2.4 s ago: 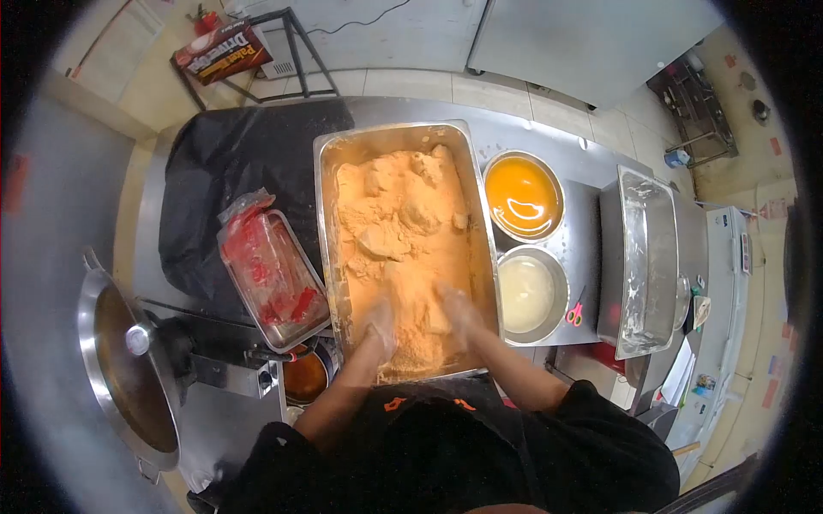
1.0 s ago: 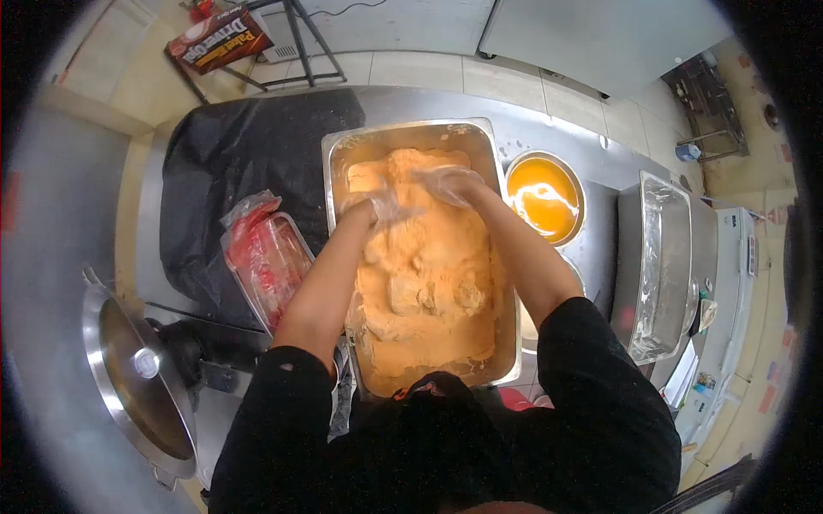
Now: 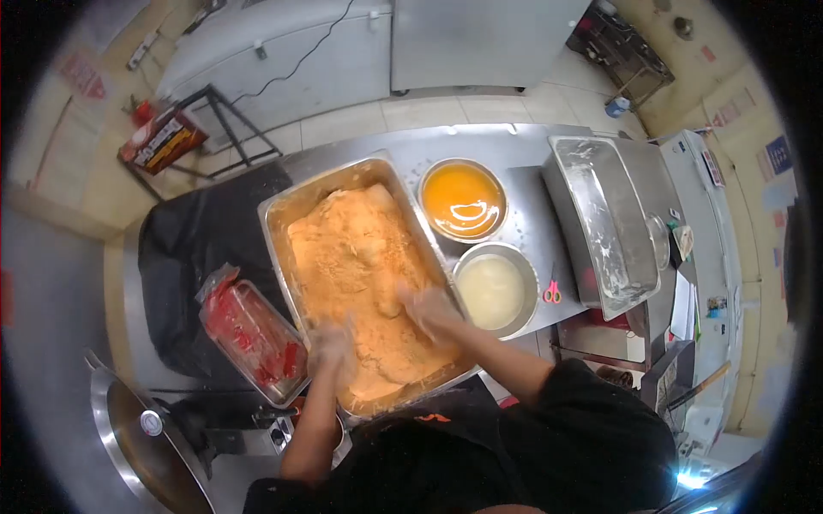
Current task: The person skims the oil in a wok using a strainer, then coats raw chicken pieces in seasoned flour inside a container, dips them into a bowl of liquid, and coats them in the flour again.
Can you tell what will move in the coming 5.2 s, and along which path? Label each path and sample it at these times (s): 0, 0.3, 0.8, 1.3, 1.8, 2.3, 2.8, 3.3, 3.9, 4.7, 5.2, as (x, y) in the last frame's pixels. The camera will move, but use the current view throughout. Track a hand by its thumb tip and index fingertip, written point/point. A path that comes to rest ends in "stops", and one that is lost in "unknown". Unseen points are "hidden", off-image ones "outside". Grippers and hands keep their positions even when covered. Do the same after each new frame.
left hand: (366, 331)/(354, 319) (359, 320)/(356, 327) (374, 354)/(347, 331) (365, 322)/(360, 314) (384, 358)/(374, 354) (389, 376)/(381, 375) (387, 382)/(370, 368) (364, 341)/(352, 324) (366, 344)/(358, 333) (369, 294)/(357, 290) (370, 331)/(359, 303)
right hand: (394, 293)/(413, 295) (403, 299)/(397, 308) (411, 306)/(416, 298) (377, 296)/(398, 286) (418, 339)/(410, 322) (423, 351)/(416, 340) (430, 332)/(430, 328) (412, 307)/(397, 287) (415, 342)/(409, 329) (383, 329)/(385, 322) (399, 314)/(395, 293)

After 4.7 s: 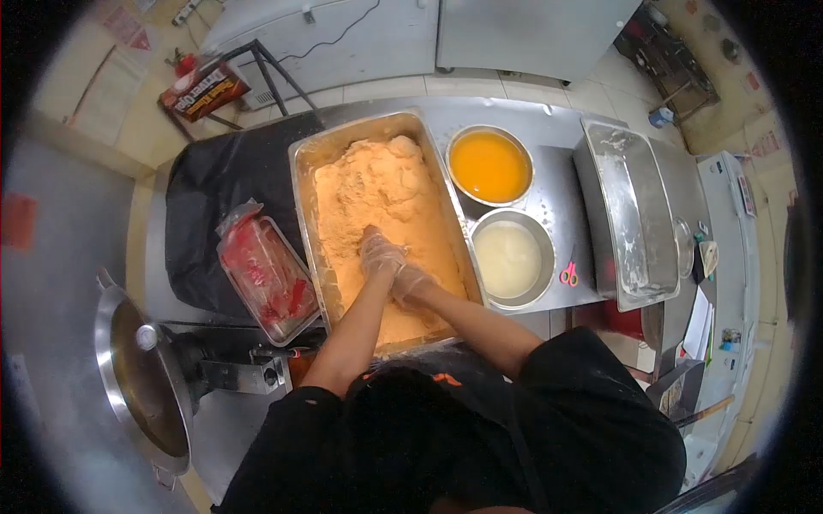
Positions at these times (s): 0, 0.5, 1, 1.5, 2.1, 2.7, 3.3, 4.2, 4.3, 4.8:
left hand: (385, 243)/(374, 238) (381, 282)/(375, 252) (388, 297)/(381, 273) (361, 234)/(349, 230) (373, 294)/(361, 282) (368, 235)/(358, 225) (375, 298)/(363, 289) (357, 287)/(358, 284) (351, 221)/(337, 216) (343, 174)/(329, 182)
right hand: (394, 279)/(397, 274) (412, 267)/(412, 246) (431, 283)/(430, 277) (394, 236)/(393, 225) (435, 270)/(431, 260) (391, 215)/(396, 207) (408, 232)/(421, 236) (415, 262)/(423, 262) (413, 215)/(420, 217) (393, 185)/(397, 185)

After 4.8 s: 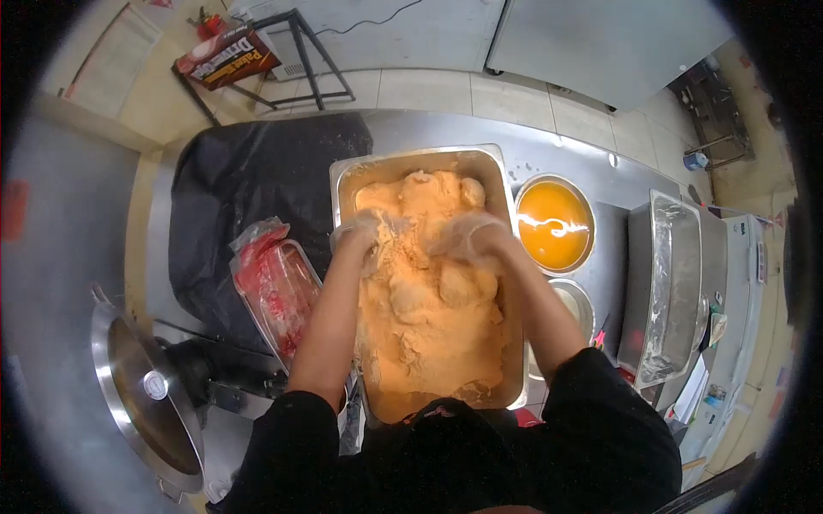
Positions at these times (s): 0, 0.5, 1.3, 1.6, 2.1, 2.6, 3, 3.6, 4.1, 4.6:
left hand: (400, 220)/(376, 218) (416, 264)/(411, 232) (394, 314)/(389, 311) (425, 355)/(444, 357) (411, 371)/(408, 364) (431, 246)/(409, 242) (411, 204)/(403, 183) (406, 270)/(393, 290) (413, 274)/(396, 263) (405, 247)/(409, 222)
right hand: (454, 239)/(457, 236) (428, 219)/(445, 217) (485, 287)/(471, 297) (451, 345)/(461, 343) (465, 378)/(466, 370) (452, 229)/(455, 245) (439, 215)/(450, 217) (453, 257)/(465, 260) (470, 258)/(474, 259) (454, 271)/(452, 258)

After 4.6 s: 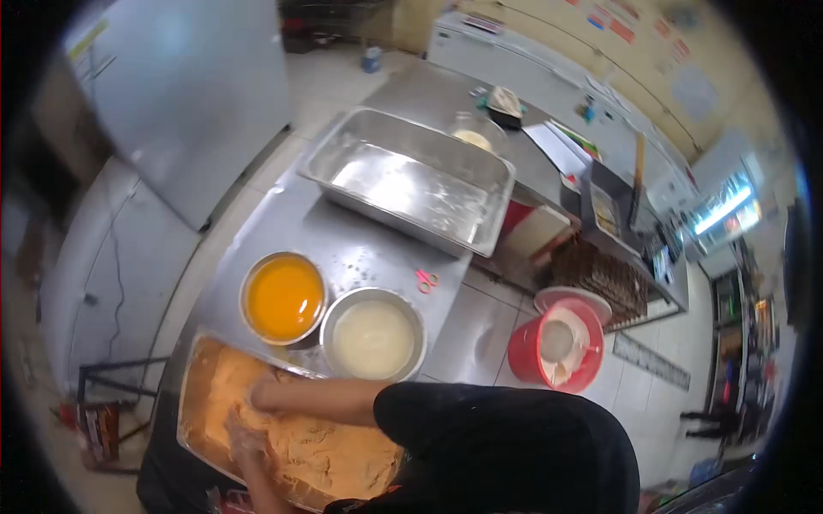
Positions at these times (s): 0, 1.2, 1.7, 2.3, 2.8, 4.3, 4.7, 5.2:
flour-coated chicken piece: hidden hidden (251, 432) (254, 441) (233, 440) (275, 302) (260, 299) (270, 300)
flour-coated chicken piece: hidden hidden (283, 411) (279, 429) (258, 410) (282, 281) (265, 272) (274, 276)
left hand: (258, 424)/(243, 410) (244, 436)/(233, 427) (253, 439)/(236, 429) (234, 449)/(228, 442) (204, 454)/(195, 445) (266, 302)/(265, 299) (242, 286)/(239, 282) (255, 297)/(256, 290)
right hand: (278, 407)/(271, 401) (257, 424)/(243, 408) (276, 425)/(270, 410) (262, 451)/(257, 438) (238, 421)/(239, 400) (275, 280)/(276, 276) (246, 263)/(250, 256) (261, 274)/(263, 265)

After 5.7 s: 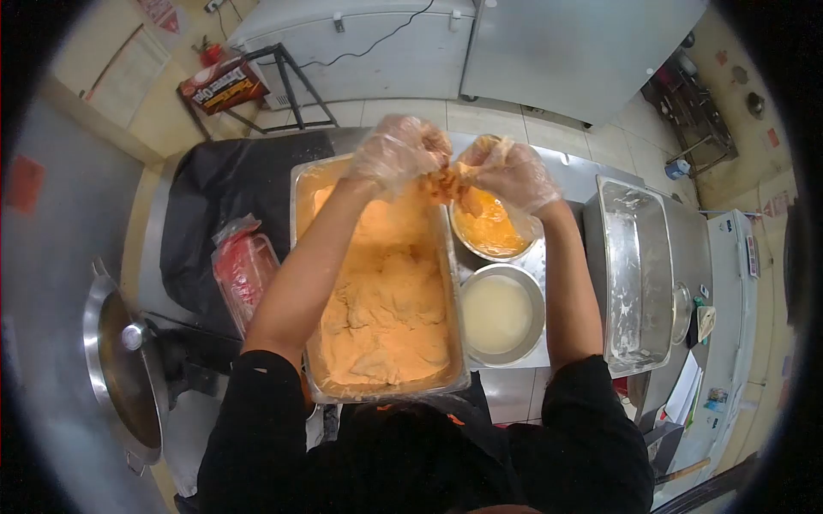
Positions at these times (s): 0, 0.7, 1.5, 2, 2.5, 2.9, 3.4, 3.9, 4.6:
flour-coated chicken piece: (432, 188) (368, 208) stops
flour-coated chicken piece: (454, 184) (381, 200) stops
flour-coated chicken piece: hidden hidden (328, 255) (331, 264) (327, 263) (332, 259) (334, 257) (460, 196) (484, 229)
flour-coated chicken piece: hidden hidden (391, 263) (391, 248) (390, 257) (380, 249) (390, 259) (491, 215) (509, 237)
left hand: (441, 161)/(440, 153) (360, 260)/(344, 246) (324, 256)/(324, 243) (324, 277)/(326, 270) (331, 267)/(322, 252) (332, 274)/(322, 260) (323, 251)/(311, 247) (457, 185)/(443, 173) (487, 217)/(486, 218)
right hand: (474, 173)/(472, 165) (390, 260)/(392, 260) (416, 280)/(404, 271) (396, 239)/(396, 238) (390, 251)/(389, 253) (377, 239)/(379, 238) (388, 244)/(396, 240) (500, 205)/(510, 199) (518, 237)/(517, 236)

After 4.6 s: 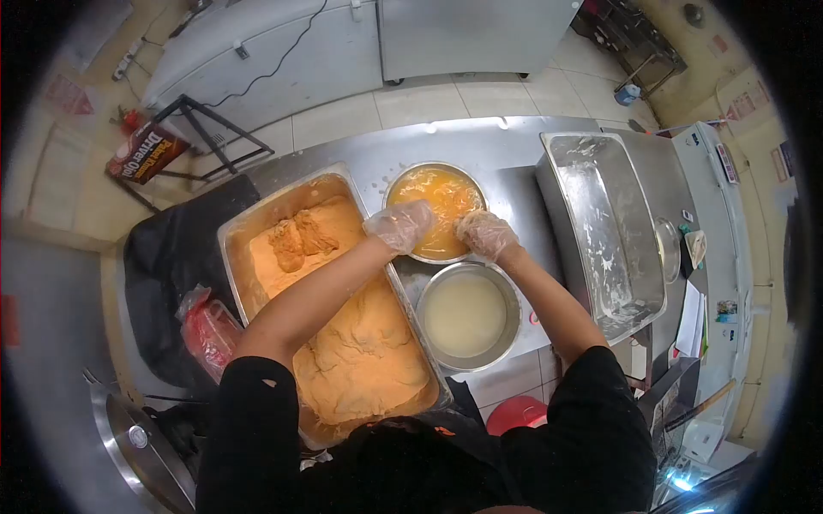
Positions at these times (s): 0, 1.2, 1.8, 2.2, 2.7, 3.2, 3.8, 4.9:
flour-coated chicken piece: (430, 229) (431, 204) (294, 252) (285, 248) stops
flour-coated chicken piece: (458, 230) (453, 203) (334, 241) stops
flour-coated chicken piece: hidden (290, 371) (290, 371) (300, 362) (298, 356) (290, 345) (274, 380) (413, 204)
flour-coated chicken piece: hidden hidden (376, 328) (375, 316) (360, 318) (346, 320) (355, 310) (436, 195)
left hand: (424, 221)/(424, 222) (416, 205)/(416, 189) (280, 264)/(276, 248) (320, 328)/(329, 317) (297, 343)/(306, 318) (299, 316)/(288, 298) (297, 350)/(290, 325) (421, 192)/(417, 184)
right hand: (465, 231)/(464, 229) (458, 197)/(469, 195) (353, 253)/(344, 244) (388, 313)/(378, 309) (360, 318)/(347, 303) (362, 315)/(354, 302) (375, 294)/(374, 294) (447, 197)/(448, 197)

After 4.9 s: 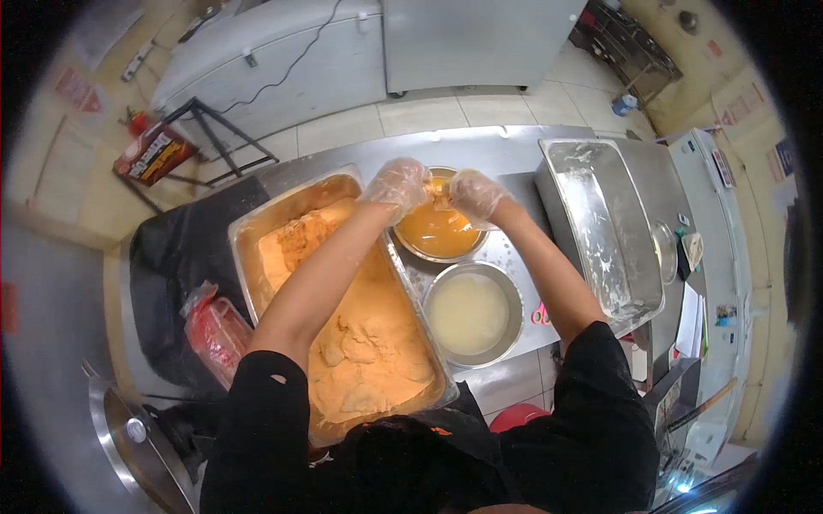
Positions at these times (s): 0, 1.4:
right hand: (453, 197)/(453, 198) (470, 191)/(472, 189)

